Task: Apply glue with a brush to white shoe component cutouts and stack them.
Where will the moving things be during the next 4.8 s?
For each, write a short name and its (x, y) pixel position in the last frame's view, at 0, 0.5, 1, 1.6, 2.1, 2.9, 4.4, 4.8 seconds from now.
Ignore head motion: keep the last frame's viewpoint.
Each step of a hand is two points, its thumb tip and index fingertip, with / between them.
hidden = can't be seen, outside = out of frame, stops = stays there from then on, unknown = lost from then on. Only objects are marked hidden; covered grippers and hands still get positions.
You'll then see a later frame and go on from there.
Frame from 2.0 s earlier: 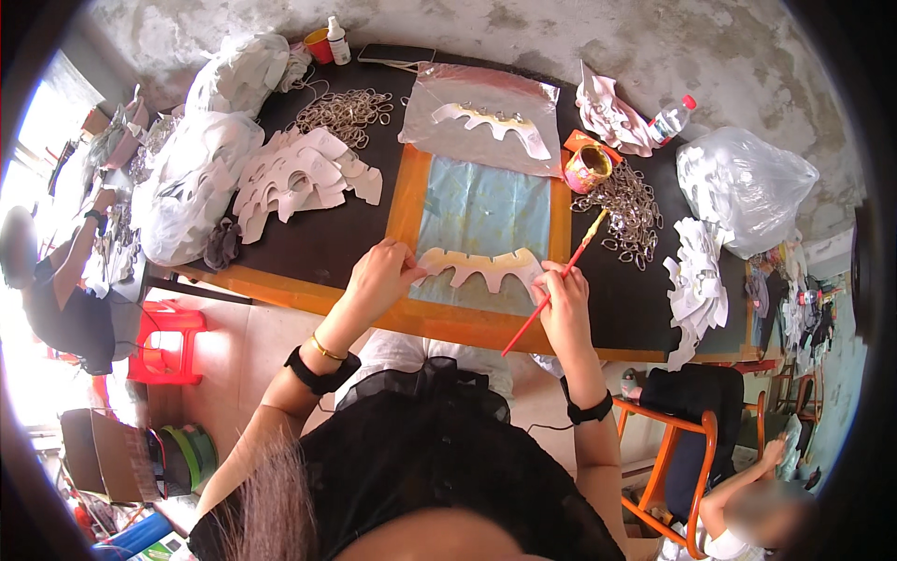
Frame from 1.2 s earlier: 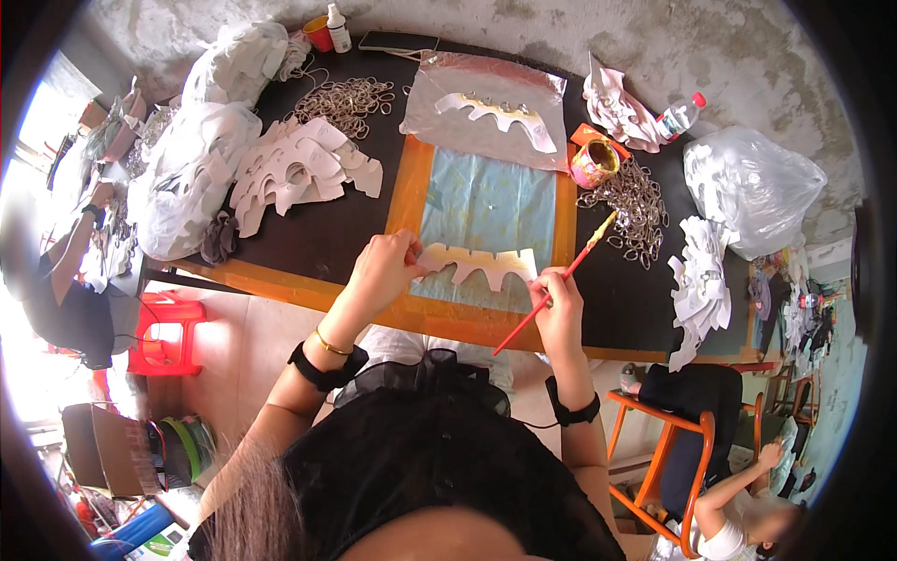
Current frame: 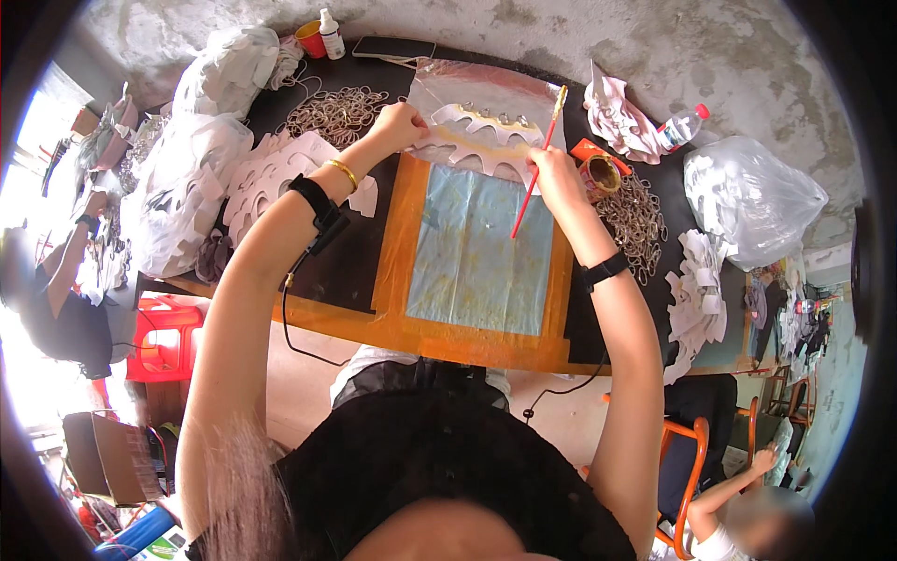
red glue brush: (540, 163) (607, 184) (698, 259) (668, 196) (597, 166) (595, 175) (596, 170) (756, 210)
left hand: (426, 136)/(421, 131) (451, 137)/(439, 129) (599, 261)/(595, 250) (554, 237)/(550, 232) (501, 141)/(501, 140) (520, 148)/(516, 145) (524, 124)/(520, 120) (593, 244)/(594, 238)
right hand: (535, 163)/(534, 163) (607, 181)/(598, 164) (698, 268)/(704, 215) (674, 189)/(698, 151) (566, 164)/(561, 132) (559, 176)/(551, 141) (550, 173)/(550, 135) (731, 183)/(729, 160)

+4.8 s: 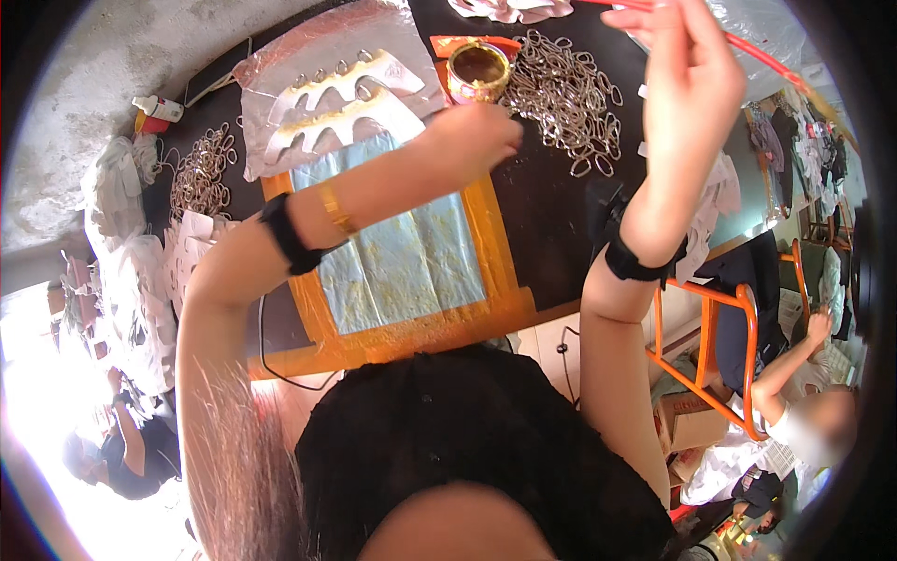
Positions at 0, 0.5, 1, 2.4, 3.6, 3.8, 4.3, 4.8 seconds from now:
red glue brush: (736, 42) (711, 36) (437, 79) (437, 102) (380, 102) (379, 109) (381, 119) (384, 119)
oval metal ring: hidden hidden (312, 121) (348, 109) stops
left hand: (518, 154)/(516, 145) (578, 190)/(571, 182) (316, 111)/(313, 107) (354, 99)/(352, 95) (247, 162)/(242, 159) (249, 165)/(242, 162) (250, 127)/(241, 121) (315, 96)/(317, 91)
right hand: (671, 4)/outside (695, 10)/outside (400, 101)/(362, 84) (406, 123)/(368, 110) (357, 124)/(325, 120) (354, 132)/(324, 127) (355, 137)/(318, 135) (355, 138)/(317, 137)

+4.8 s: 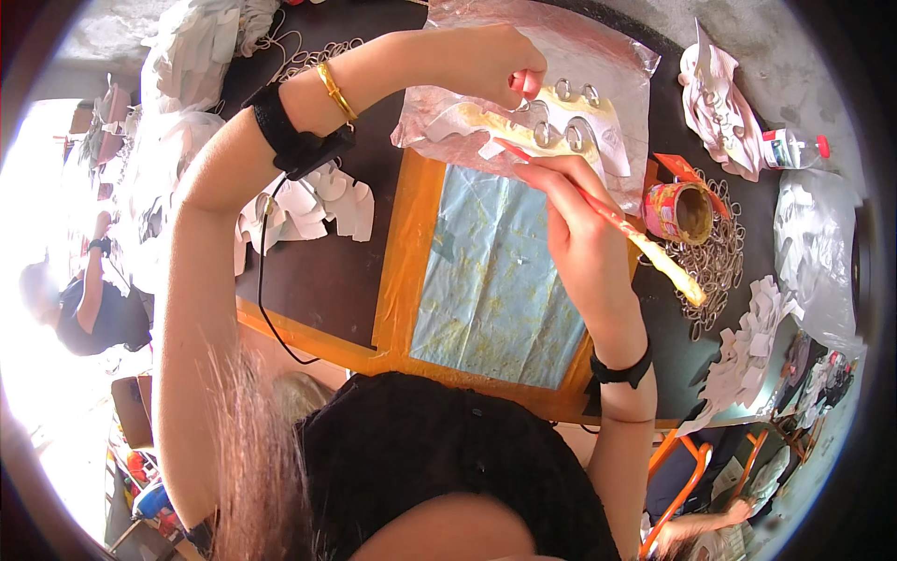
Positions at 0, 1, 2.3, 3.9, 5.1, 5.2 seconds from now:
red glue brush: (604, 210) (604, 209) (609, 205) (595, 225) (625, 175) (636, 180)
oval metal ring: (521, 105) (512, 123) stops
left hand: (518, 96)/(520, 90) (521, 117)/(520, 117) (454, 141)/(455, 126) (466, 207)/(493, 167) (388, 73)/(388, 64) (382, 70)/(378, 62)
right hand: (555, 194)/(525, 170) (557, 195)/(527, 171) (558, 189)/(535, 161) (544, 182)/(567, 195) (598, 162)/(620, 95) (600, 164)/(631, 98)

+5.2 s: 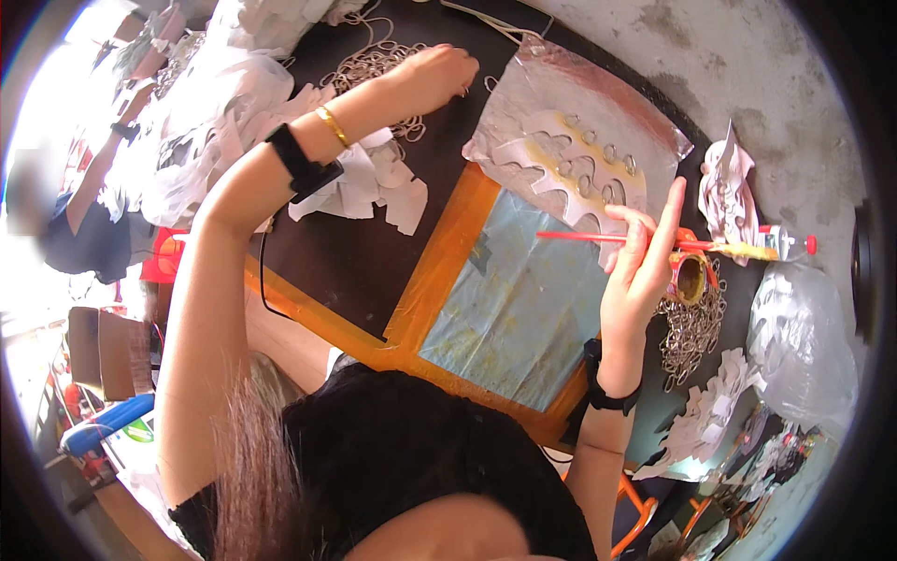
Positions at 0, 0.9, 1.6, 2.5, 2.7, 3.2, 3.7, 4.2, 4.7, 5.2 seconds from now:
red glue brush: (659, 243) (617, 244) (606, 250) (607, 251) (606, 249) (605, 246) (632, 235) (439, 212) (562, 381) (734, 391)
white shoe cutout: hidden hidden hidden hidden hidden hidden (324, 126) (351, 134) (508, 322) (502, 293)
oval metal ring: (461, 90) (543, 124) (545, 155) stops
left hand: (462, 87)/(462, 79) (544, 125)/(545, 124) (553, 153)/(556, 151) (551, 141)/(554, 140) (544, 155)/(549, 150) (540, 151)/(546, 143) (299, 138)/(299, 111) (290, 167)/(273, 158) (474, 327)/(484, 312) (445, 310)/(458, 292)
right hand: (634, 224)/(671, 179) (586, 234)/(565, 199) (578, 245)/(549, 210) (575, 242)/(548, 215) unknown

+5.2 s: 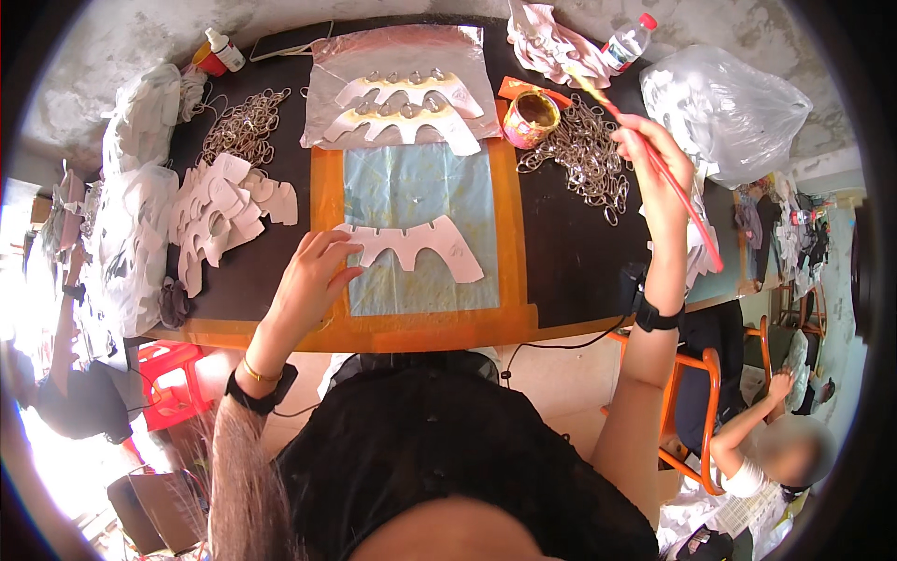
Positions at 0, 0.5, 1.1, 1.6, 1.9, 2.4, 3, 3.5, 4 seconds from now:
red glue brush: (653, 157) (611, 106) (600, 140) (598, 172) (578, 182) (580, 172) (666, 140) (588, 181) (432, 268)
right hand: (626, 132)/(619, 118) (571, 100)/(571, 105) (617, 144)/(605, 142) (585, 166)/(582, 154) (568, 175)/(562, 159) (577, 181)/(569, 172) (641, 116)/(647, 111) (620, 189)/(601, 181) (414, 263)/(415, 256)

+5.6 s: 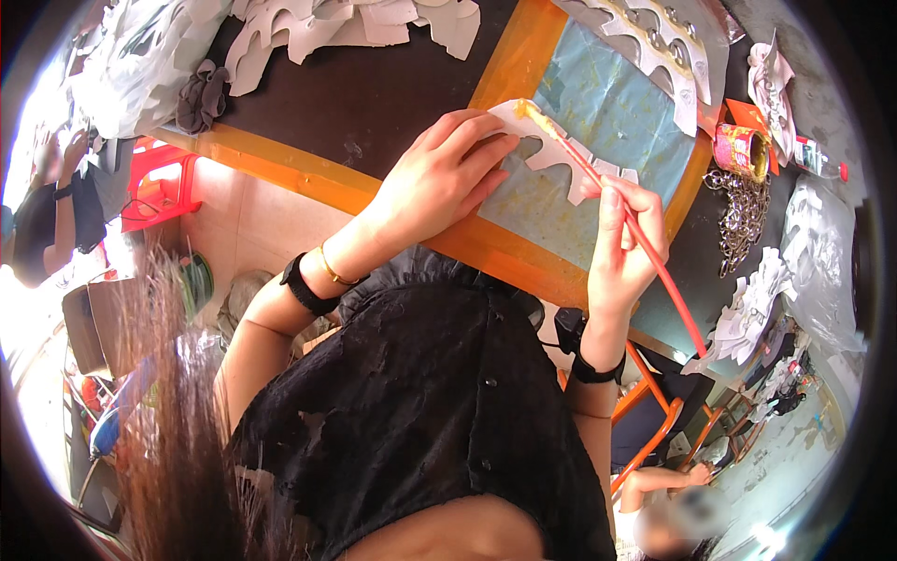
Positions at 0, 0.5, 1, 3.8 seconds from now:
red glue brush: (619, 210) (629, 215) (630, 222) (617, 252)
right hand: (604, 189)/(603, 184) (616, 187)/(614, 185) (619, 196)/(615, 192) (608, 228)/(610, 222)

